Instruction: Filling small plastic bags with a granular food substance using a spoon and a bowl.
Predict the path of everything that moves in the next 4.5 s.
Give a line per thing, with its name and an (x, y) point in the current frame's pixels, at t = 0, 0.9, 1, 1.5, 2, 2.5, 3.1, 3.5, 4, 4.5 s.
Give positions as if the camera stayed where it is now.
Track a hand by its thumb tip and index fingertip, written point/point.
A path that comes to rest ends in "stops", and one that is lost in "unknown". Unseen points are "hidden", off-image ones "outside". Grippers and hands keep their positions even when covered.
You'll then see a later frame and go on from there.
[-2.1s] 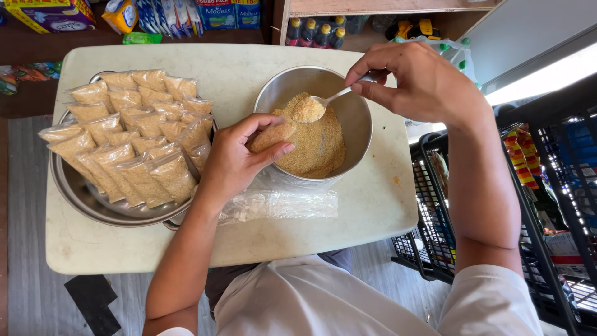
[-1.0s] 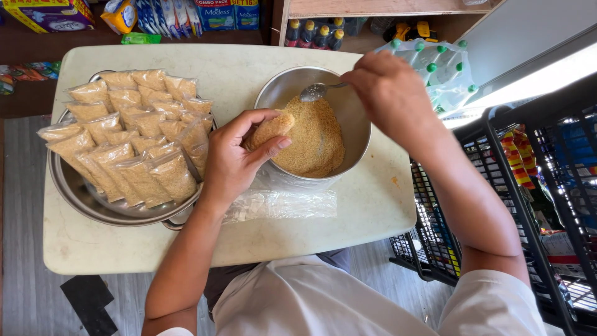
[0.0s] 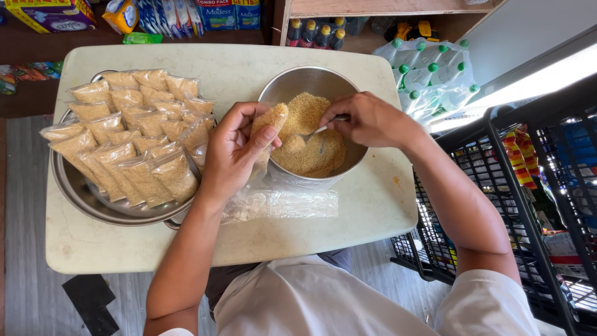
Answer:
metal spoon: (315, 132) (344, 92) (342, 92) (341, 95) (336, 96) (339, 97) (340, 99) (340, 100) (318, 122) hidden
small plastic bag of tan granules: (267, 131) (266, 140) (267, 139) (273, 139) (273, 141) (271, 142) (271, 143) (273, 146) (269, 150) (273, 151)
left hand: (273, 130)/(271, 112) (287, 132)/(285, 117) (288, 133)/(283, 117) (285, 129)/(287, 123) (286, 134)/(288, 126) (284, 131)/(286, 122) (271, 129)/(262, 106) (275, 131)/(272, 123) (271, 137)/(262, 122) (273, 141)/(265, 128)
right hand: (332, 129)/(321, 128) (372, 85)/(363, 79) (371, 82)/(362, 77) (369, 87)/(359, 82) (364, 89)/(355, 82) (368, 89)/(356, 83) (366, 94)/(357, 87) (365, 94)/(356, 87) (333, 119)/(322, 117) (353, 126)/(352, 125)

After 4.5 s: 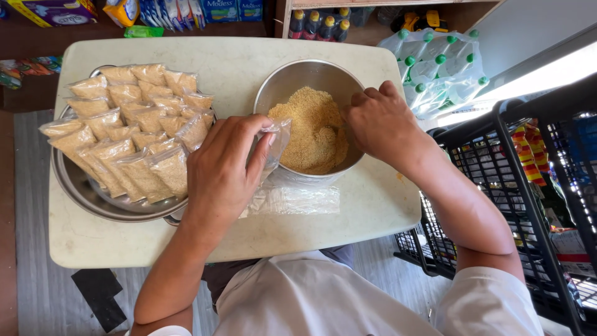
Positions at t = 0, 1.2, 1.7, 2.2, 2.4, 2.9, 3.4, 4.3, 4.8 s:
metal spoon: hidden (296, 135) (296, 135) (296, 135) (296, 135) (296, 135) (296, 135) (296, 135) (304, 122)
small plastic bag of tan granules: (272, 147) (278, 155) (257, 155) (257, 120) (264, 124) (264, 127) (266, 120) (259, 116) (255, 117)
left hand: (273, 137)/(265, 125) (272, 154)/(256, 122) (287, 174)/(259, 140) (245, 152)/(230, 138) (247, 155)/(231, 138) (246, 154)/(230, 136) (243, 143)/(226, 134) (241, 144)/(223, 131) (237, 143)/(219, 130)
right hand: (356, 122)/(355, 120) (309, 146)/(303, 126) (268, 133)/(272, 119) (309, 121)/(317, 91) (302, 131)/(306, 94) (289, 133)/(293, 106) (319, 76)/(310, 89) (290, 108)/(277, 109) (331, 112)/(308, 113)

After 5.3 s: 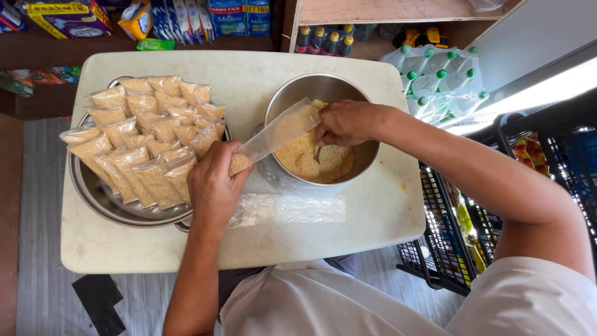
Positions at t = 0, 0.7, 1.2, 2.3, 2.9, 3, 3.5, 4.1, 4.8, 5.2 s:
metal spoon: (319, 147) (373, 88) (347, 97) (367, 81) (333, 149) (332, 153) (316, 162) stops
small plastic bag of tan granules: (273, 134) (277, 134) (278, 135) (257, 133) (233, 133) (231, 136) (217, 167) (242, 181) (208, 170) (199, 165)
left hand: (254, 161)/(237, 146) (252, 164)/(240, 146) (256, 165)/(242, 146) (260, 154)/(243, 139) (266, 160)/(251, 148) (266, 164)/(252, 150) (222, 188)/(250, 179) (246, 201)/(265, 204) (223, 181)/(234, 167) (236, 186)/(234, 173)
right hand: (324, 144)/(319, 145) (389, 81)/(381, 73) (360, 86)/(353, 78) (390, 80)/(390, 70) (347, 149)/(355, 145) (342, 147)/(349, 137) (253, 221)/(249, 197) (234, 190)/(227, 190) (230, 200)/(234, 157) (240, 204)/(241, 185)

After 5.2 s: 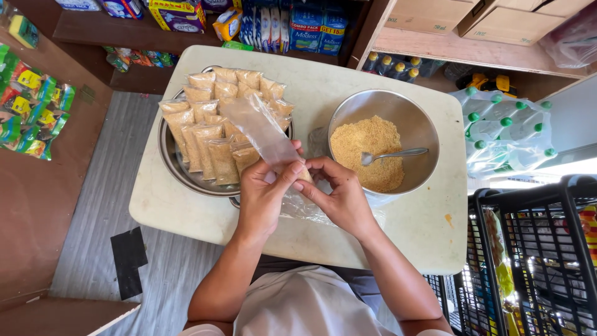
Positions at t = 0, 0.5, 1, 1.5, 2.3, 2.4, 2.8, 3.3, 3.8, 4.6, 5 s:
small plastic bag of tan granules: (271, 142) (283, 145) (287, 155) (290, 162) (294, 181) (293, 183) (297, 200) (298, 201) (300, 189) (271, 176) (262, 174)
left hand: (299, 168)/(299, 156) (295, 169)/(304, 161) (297, 179)/(304, 172) (300, 179)/(304, 173) (281, 194)/(302, 185) (285, 195)/(303, 186) (293, 198)/(297, 181) (287, 198)/(297, 186) (313, 205)/(299, 174) (279, 189)/(259, 163) (259, 182)/(245, 157)
right hand: (297, 186)/(301, 169) (295, 197)/(296, 174) (300, 192)/(296, 184) (299, 200)/(296, 188) (306, 194)/(301, 191) (306, 196)/(301, 192) (307, 201)/(305, 197) (310, 196)/(304, 197) (315, 183)/(305, 179) (287, 204)/(288, 185) (281, 195)/(280, 179)

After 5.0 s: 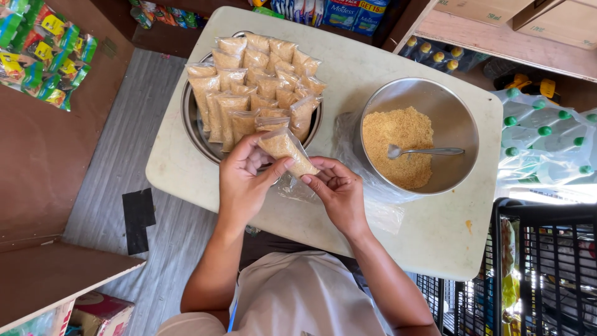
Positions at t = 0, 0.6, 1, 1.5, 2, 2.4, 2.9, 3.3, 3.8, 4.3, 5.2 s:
small plastic bag of tan granules: (289, 153) (250, 145) (248, 145) (249, 142) (251, 132) stops
empty clear plastic bag: hidden hidden hidden hidden hidden (374, 193) (374, 193) (384, 192) (387, 187) (395, 162) (390, 159)
left hand: (289, 162)/(277, 133) (254, 149)/(246, 130) (254, 150)/(245, 122) (245, 155)/(231, 139) (262, 153)/(246, 132) (347, 195)/(353, 186) (361, 201)/(369, 186) (367, 191)/(368, 186) (361, 192)/(358, 180) (350, 173)/(350, 166) (354, 163)/(357, 149)
right hand: (307, 178)/(308, 161) (308, 181)/(305, 171) (306, 182)/(303, 174) (308, 181)/(305, 172) (322, 178)/(321, 169) (368, 202)/(362, 190) (391, 212)/(401, 196) (392, 219)/(398, 205) (410, 189)/(422, 185) (417, 186)/(438, 166) (416, 169)/(426, 165)

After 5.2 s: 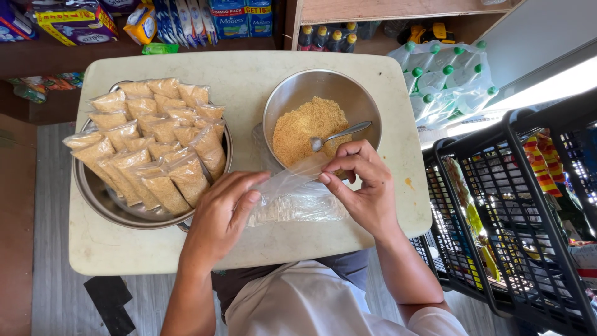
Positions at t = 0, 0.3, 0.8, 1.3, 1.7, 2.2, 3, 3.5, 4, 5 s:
left hand: (263, 193)/(262, 177) (293, 200)/(276, 167) (277, 189)/(278, 177) (281, 194)/(279, 182) (276, 194)/(271, 184) (275, 194)/(269, 183) (273, 189)/(264, 184) (273, 182)/(260, 180) (274, 178)/(260, 178) (295, 201)/(281, 170)
right hand: (320, 177)/(326, 170) (304, 182)/(308, 174) (309, 190)/(320, 173) (303, 192)/(315, 175) (302, 193)/(316, 176) (310, 192)/(314, 181) (304, 193)/(316, 177) (307, 182)/(312, 173) (315, 179)/(322, 162) (304, 182)/(307, 170)

